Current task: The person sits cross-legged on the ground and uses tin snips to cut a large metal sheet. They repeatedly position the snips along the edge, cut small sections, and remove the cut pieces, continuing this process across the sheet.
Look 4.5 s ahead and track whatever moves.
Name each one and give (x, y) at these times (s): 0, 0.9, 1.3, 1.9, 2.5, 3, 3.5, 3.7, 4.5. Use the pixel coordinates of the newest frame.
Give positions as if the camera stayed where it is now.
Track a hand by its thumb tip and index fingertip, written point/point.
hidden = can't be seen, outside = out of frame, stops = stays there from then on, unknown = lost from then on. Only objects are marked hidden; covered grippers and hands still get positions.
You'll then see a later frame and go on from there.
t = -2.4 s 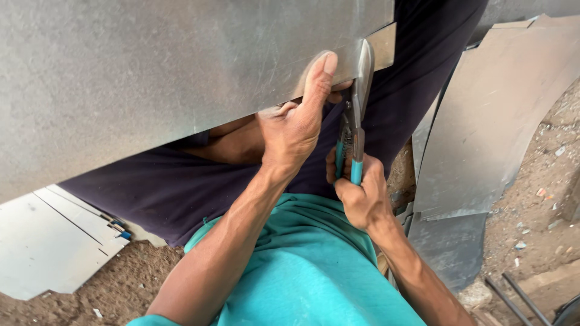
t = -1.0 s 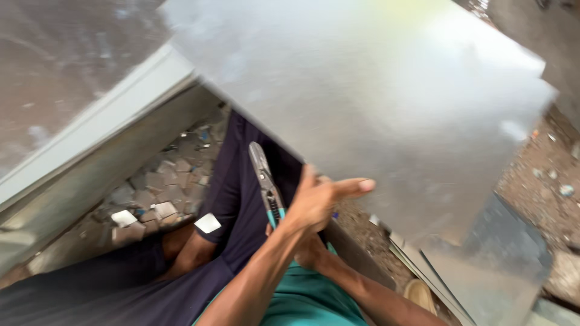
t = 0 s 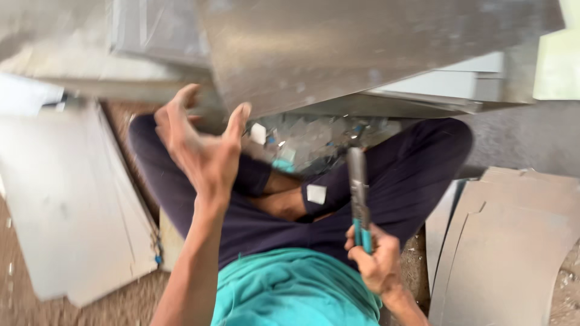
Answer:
tin snips with teal handles: (360, 201) (308, 170) (320, 172) (372, 212) (370, 194) (382, 199) (378, 219) (367, 209) (317, 184)
large shiny metal sheet: (362, 41) (325, 63) (331, 65) (247, 103) (259, 118) (250, 106) (246, 112) (319, 101) (335, 96)
left hand: (247, 105)/(222, 89) (251, 136)/(257, 130) (251, 131)/(254, 133) (320, 151)/(322, 157) (349, 157)/(349, 149) (363, 127)/(356, 124) (150, 131)/(174, 134) (223, 139)/(231, 139) (266, 155)/(265, 153)
right hand: (354, 242)/(347, 236) (316, 234)/(297, 206) (327, 226)/(313, 219) (362, 265)/(350, 232) (363, 250)/(350, 233) (391, 238)/(390, 229) (379, 258)/(373, 254) (369, 260)/(358, 252) (325, 242)/(313, 229)

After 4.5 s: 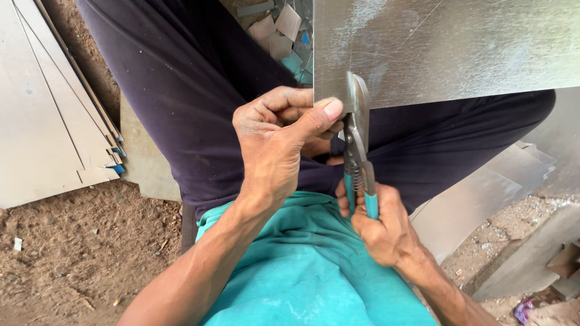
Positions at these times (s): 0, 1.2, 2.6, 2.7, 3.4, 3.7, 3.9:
tin snips with teal handles: (357, 147) (415, 148) (403, 161) (400, 157) (354, 126) (356, 124) (351, 128)
large shiny metal sheet: (449, 43) (319, 28) (452, 11) (466, 10) (433, 20) (426, 24) (426, 28)
left hand: (328, 110)/(322, 104) (419, 104)/(411, 89) unknown
right hand: (359, 216)/(342, 198) (392, 207)/(379, 170) (390, 207)/(379, 200) (390, 207)/(375, 197) (355, 205)/(330, 163) (359, 192)/(343, 184) (356, 191)/(344, 190)

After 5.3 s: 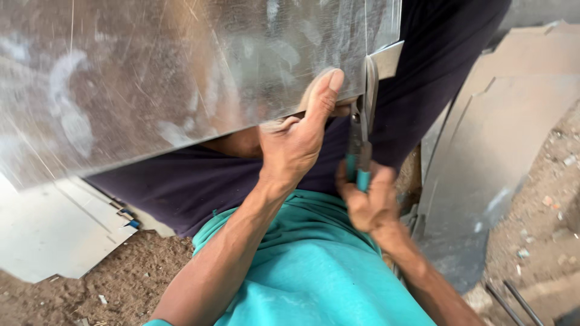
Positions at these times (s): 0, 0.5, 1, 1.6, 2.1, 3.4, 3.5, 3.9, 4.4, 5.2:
tin snips with teal handles: (362, 127) (395, 133) (345, 157) (296, 136) (314, 130) (388, 117) (392, 115) (410, 105) (324, 138) (330, 138)
large shiny metal sheet: (186, 68) (142, 73) (289, 23) (181, 62) (257, 44) (165, 53) (143, 53) (66, 56) outside hidden
left hand: (328, 82)/(323, 69) (354, 99)/(345, 84) (192, 124)/(200, 118) (206, 118)/(217, 109) (152, 16)/(179, 72) (329, 63)/(330, 49) (322, 62)/(324, 50) (325, 97)/(309, 77) (117, 119)/(117, 79) (180, 98)/(192, 85)
right hand: (353, 182)/(347, 175) (379, 192)/(371, 183) (357, 212)/(345, 201) (315, 209)/(295, 180) (338, 193)/(329, 188) (392, 160)/(393, 154) (403, 166)/(405, 159) (400, 173)/(388, 157) (346, 188)/(333, 181) (348, 193)/(332, 178)

